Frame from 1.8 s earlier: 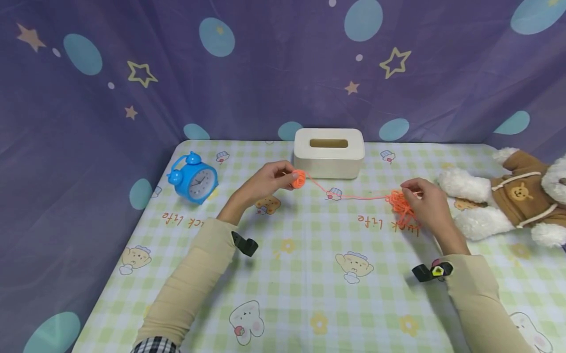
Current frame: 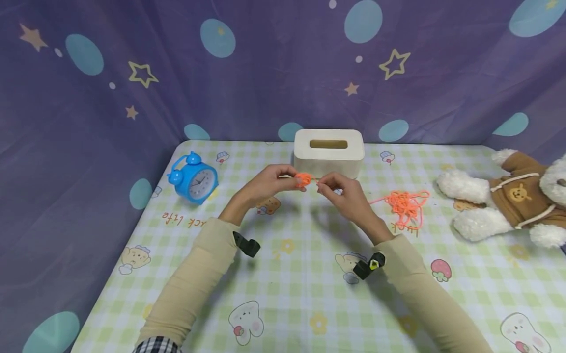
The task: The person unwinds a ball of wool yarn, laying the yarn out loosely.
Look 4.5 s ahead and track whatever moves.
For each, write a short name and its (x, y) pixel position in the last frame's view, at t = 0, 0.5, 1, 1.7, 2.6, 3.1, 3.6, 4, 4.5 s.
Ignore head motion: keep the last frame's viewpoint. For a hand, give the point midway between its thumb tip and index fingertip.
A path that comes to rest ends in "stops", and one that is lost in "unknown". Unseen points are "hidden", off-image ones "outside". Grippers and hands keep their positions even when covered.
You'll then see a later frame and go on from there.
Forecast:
orange wool yarn ball: (302, 179) (300, 174) (299, 174) (295, 173) (295, 170) stops
left hand: (296, 182) (295, 179) (293, 175) (291, 174) (291, 171) (288, 171) stops
right hand: (312, 186) (317, 180) (332, 173) (349, 171) (373, 172) (393, 171) (412, 169) (416, 171) (421, 173)

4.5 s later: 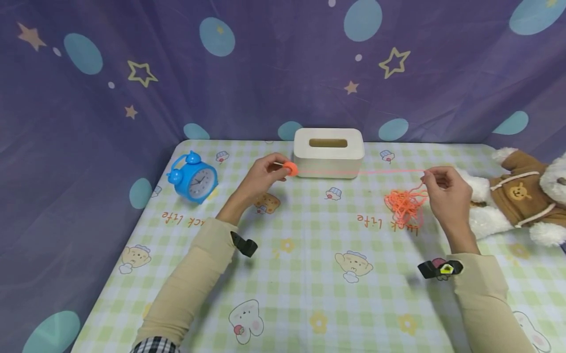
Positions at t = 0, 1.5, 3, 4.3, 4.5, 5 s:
right hand: (421, 172) (391, 182) (318, 180) (359, 163) (365, 163) (382, 163)

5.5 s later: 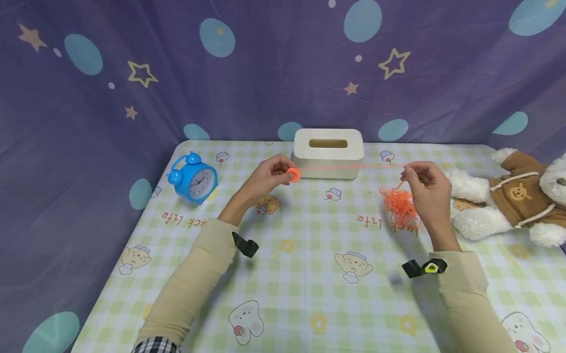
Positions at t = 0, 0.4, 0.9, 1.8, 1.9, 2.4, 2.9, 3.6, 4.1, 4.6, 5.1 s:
right hand: (400, 168) (411, 171) (423, 171) (398, 187) (394, 188) (375, 179) (317, 183) (316, 179) (329, 177) (348, 173) (365, 170)

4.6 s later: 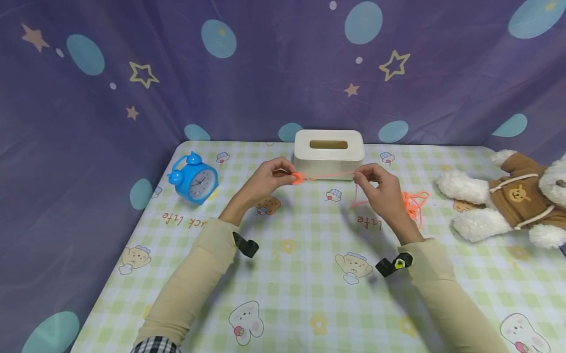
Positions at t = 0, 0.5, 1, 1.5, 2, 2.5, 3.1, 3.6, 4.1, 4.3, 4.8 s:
orange wool yarn ball: (297, 178) (296, 180) (294, 174) (292, 172) (294, 178) (291, 178) (288, 178) (286, 177) (287, 176) stops
right hand: (349, 173) (365, 171) (367, 175) (387, 171) (402, 166) (410, 165) (425, 164) (434, 165) (416, 180) (406, 187) (398, 183)

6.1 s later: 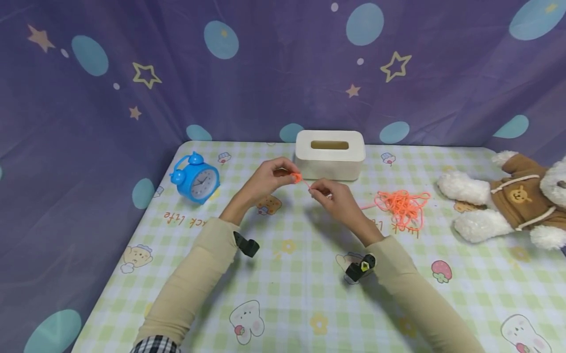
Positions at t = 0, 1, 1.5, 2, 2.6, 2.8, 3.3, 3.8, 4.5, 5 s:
orange wool yarn ball: (297, 177) (298, 182) (296, 182) (297, 183) (294, 184) stops
right hand: (304, 190) (334, 170) (349, 166) (371, 163) (391, 158) (396, 158) (410, 156) (419, 155) (432, 154) (417, 166)

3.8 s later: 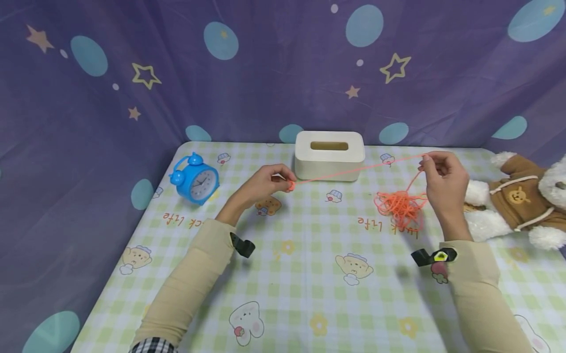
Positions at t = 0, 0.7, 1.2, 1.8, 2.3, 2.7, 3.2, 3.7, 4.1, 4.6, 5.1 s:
right hand: (419, 156) (431, 155) (416, 166) (394, 185) (355, 178) (310, 193) (313, 194) (329, 177) (335, 173) (346, 169) (352, 170)

